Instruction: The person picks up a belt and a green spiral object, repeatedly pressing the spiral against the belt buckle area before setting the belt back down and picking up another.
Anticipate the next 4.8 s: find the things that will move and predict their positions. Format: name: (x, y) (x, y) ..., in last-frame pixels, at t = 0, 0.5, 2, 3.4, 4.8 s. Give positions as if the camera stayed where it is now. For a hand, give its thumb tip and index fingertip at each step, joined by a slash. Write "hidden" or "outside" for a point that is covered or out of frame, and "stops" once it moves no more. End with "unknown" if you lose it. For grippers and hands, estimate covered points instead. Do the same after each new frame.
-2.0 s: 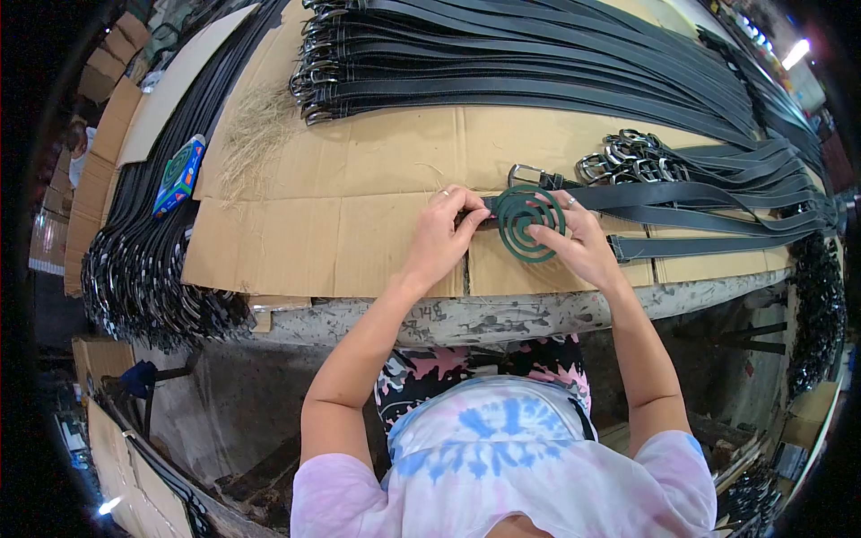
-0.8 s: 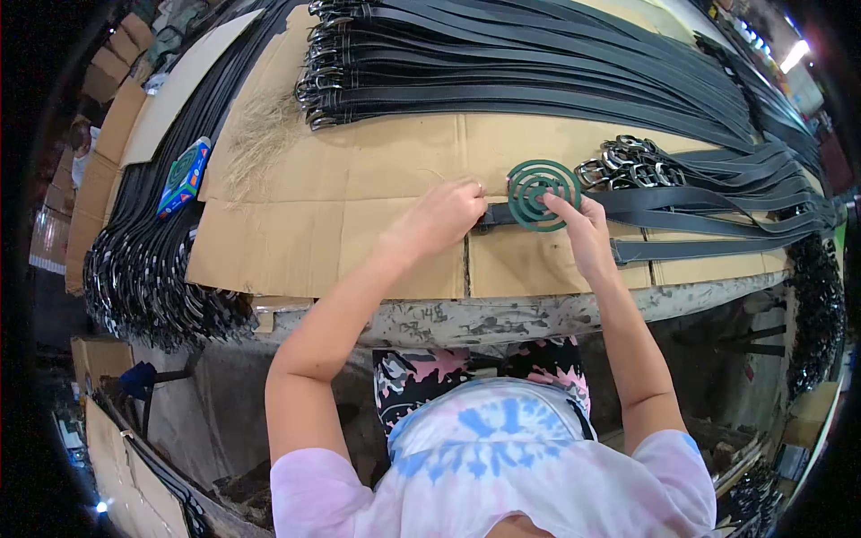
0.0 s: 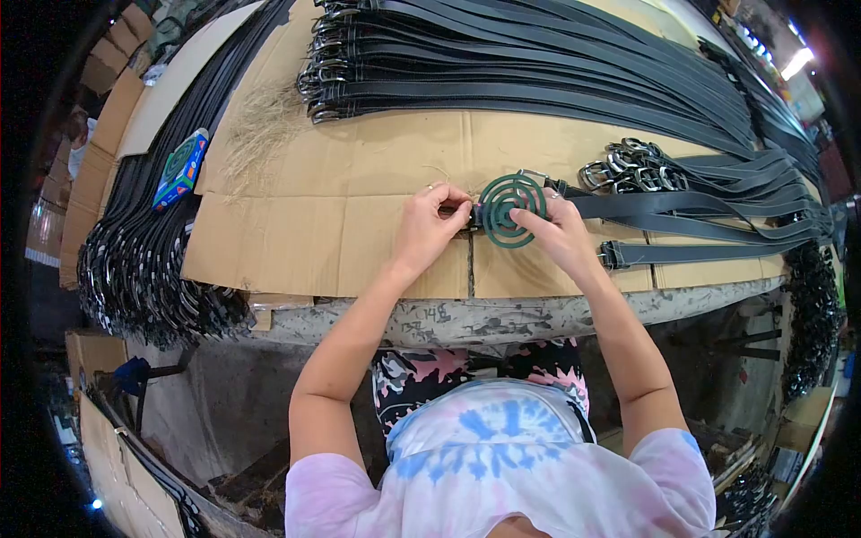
green spiral mosquito coil: (513, 210) (511, 210) hidden (735, 247) (646, 226)
black belt with metal buckle: (659, 203) (663, 204) outside hidden hidden
black belt with metal buckle: (724, 252) (724, 252) (724, 252) (724, 252) (683, 243)
left hand: (467, 206)/(466, 203) (464, 202)/(465, 200) outside (360, 142)/(365, 118) (530, 229)/(544, 177)
right hand: (515, 214)/(511, 211) (515, 209)/(512, 210) (786, 66)/(786, 65) (744, 255)/(731, 248) (659, 232)/(642, 212)

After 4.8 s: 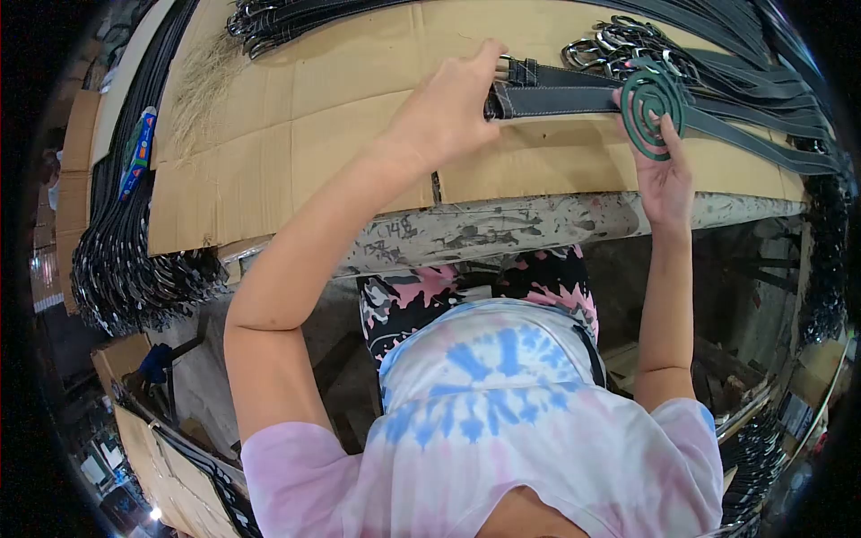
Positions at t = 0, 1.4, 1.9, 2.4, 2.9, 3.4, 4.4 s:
green spiral mosquito coil: (652, 113) (511, 126) (499, 137) (514, 136) (756, 233) (755, 260) (734, 153)
black belt with metal buckle: (706, 122) (705, 125) (700, 125) (698, 122) (731, 127) (693, 122) (697, 130)
left hand: (499, 114)/(508, 51) (455, 136)/(448, 133) (453, 133)/(444, 126) (452, 135)/(444, 132) (440, 113)/(444, 102) (461, 90)/(453, 89) (491, 103)/(496, 99)
right hand: (669, 120)/(646, 96) (518, 133)/(512, 126) (506, 141)/(503, 134) (517, 142)/(520, 132) (762, 223)/(758, 216) (756, 239)/(749, 240) (738, 172)/(729, 162)

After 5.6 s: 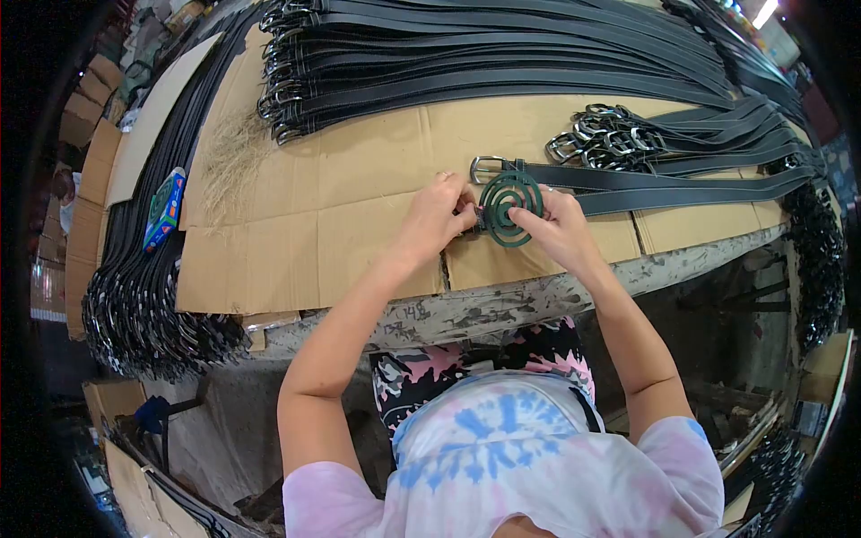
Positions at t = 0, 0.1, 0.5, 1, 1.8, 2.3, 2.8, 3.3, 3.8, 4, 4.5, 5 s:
green spiral mosquito coil: (511, 207) (514, 207) (532, 226) (521, 235) (523, 228) (488, 215) (483, 217) (483, 217) (531, 192) (581, 191) (574, 177) (545, 184)
black belt with metal buckle: (659, 196) (659, 196) (658, 197) (661, 198) (662, 198) (645, 200) (638, 200) (641, 201) (654, 199) (666, 206) stops
black belt with metal buckle: (652, 182) (652, 182) (652, 182) (652, 182) (652, 182) (652, 182) (652, 182) (652, 182) (652, 182) (652, 182) (671, 185) (668, 184)
left hand: (471, 212)/(463, 205) (460, 205)/(454, 199) (464, 224)/(473, 213) (469, 229)/(474, 219) (465, 219)/(462, 214) (452, 213)/(445, 212) (453, 214)/(446, 211) (418, 201)/(414, 190) (448, 233)/(451, 200) (462, 239)/(461, 219) (511, 182)/(507, 176) (508, 175)/(503, 170)
right hand: (514, 212)/(513, 207) (517, 212)/(515, 208) (534, 232)/(528, 228) (523, 241)/(517, 237) (525, 235)/(518, 231) (491, 218)/(483, 212) (485, 221)/(482, 215) (485, 219)/(487, 217) (534, 197)/(533, 194) (583, 197)/(579, 196) (576, 184)/(570, 179) (547, 189)/(545, 185)

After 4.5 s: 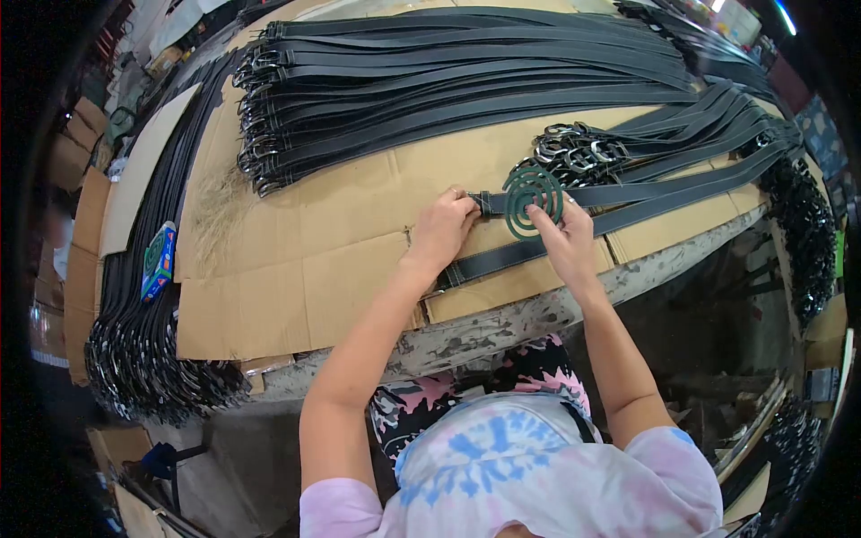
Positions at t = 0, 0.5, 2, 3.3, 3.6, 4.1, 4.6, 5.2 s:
green spiral mosquito coil: (533, 202) (508, 213) (534, 214) (520, 216) (519, 213) (523, 215) (499, 198) (496, 201)
left hand: (477, 214)/(473, 209) (474, 207)/(469, 204) (479, 206)/(480, 207) (482, 209)/(484, 201) (481, 209)/(484, 201) (484, 208)/(484, 200) (470, 192)/(466, 187) (467, 192)/(465, 187)
right hand: (535, 208)/(529, 204) (510, 217)/(508, 213) (535, 216)/(530, 211) (522, 218)/(517, 216) (521, 217)/(517, 215) (525, 217)/(520, 213) (500, 199)/(500, 203) (496, 203)/(499, 204)

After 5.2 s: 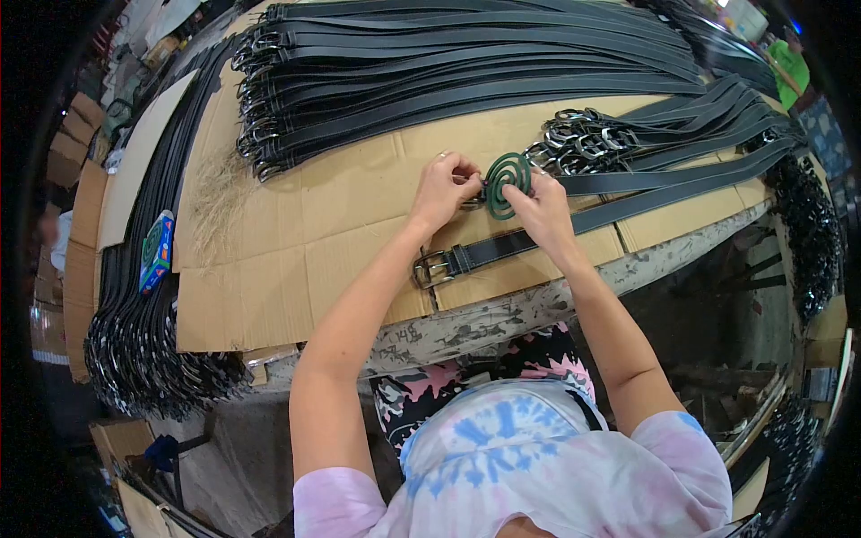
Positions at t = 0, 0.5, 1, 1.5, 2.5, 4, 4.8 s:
green spiral mosquito coil: (507, 186) (509, 184) (536, 183) (527, 190) (518, 255) (491, 264) (499, 278)
black belt with metal buckle: (635, 204) (635, 204) (635, 204) (657, 207) (634, 212) (627, 216) (625, 219)
left hand: (476, 176)/(474, 171) (474, 178)/(472, 173) (448, 204)/(443, 193) (441, 252)/(446, 228) (471, 249)/(458, 245) (447, 253)/(448, 258) (455, 264)/(450, 276)
right hand: (508, 187)/(510, 189) (511, 185)/(513, 187) (535, 186)/(532, 187) (531, 206)/(531, 197) (524, 260)/(515, 251) (496, 269)/(490, 268) (502, 285)/(495, 273)

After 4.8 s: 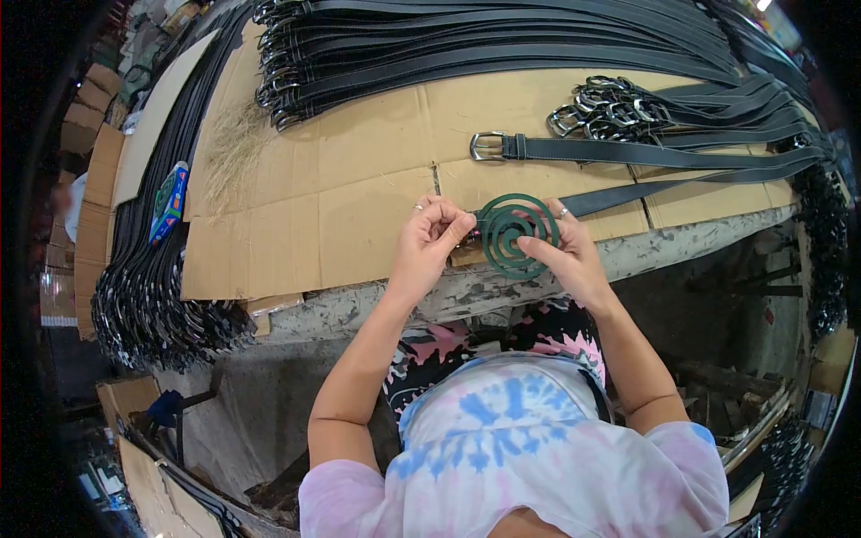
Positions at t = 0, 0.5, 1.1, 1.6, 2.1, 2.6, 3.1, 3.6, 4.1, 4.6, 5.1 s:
green spiral mosquito coil: (518, 235) (557, 203) (539, 234) (548, 231) (610, 194) (617, 195) (567, 195) (540, 210) (537, 210) (744, 260) (728, 263)
black belt with metal buckle: (655, 187) (653, 186) (656, 187) (660, 184) (684, 187) (662, 193) stops
black belt with metal buckle: (658, 156) (658, 156) (658, 156) (658, 156) (658, 156) (671, 160) (656, 174) (659, 174) (657, 174) (655, 177) (648, 179)
left hand: (473, 217)/(467, 230) (466, 214)/(454, 189) (489, 228)/(485, 224) (491, 232)/(484, 222) (471, 212)/(475, 204) (511, 154)/(512, 138) (465, 258)/(464, 241) (482, 246)/(464, 213) (480, 243)/(471, 219) (469, 233)/(462, 234) (470, 229)/(465, 234)
right hand: (521, 243)/(515, 231) (562, 206)/(555, 191) (543, 242)/(536, 226) (548, 243)/(540, 225) (617, 201)/(612, 187) (621, 205)/(623, 187) (577, 207)/(571, 188) (546, 218)/(537, 210) (544, 216)/(532, 210) (762, 245)/(749, 246) (746, 257)/(736, 264)

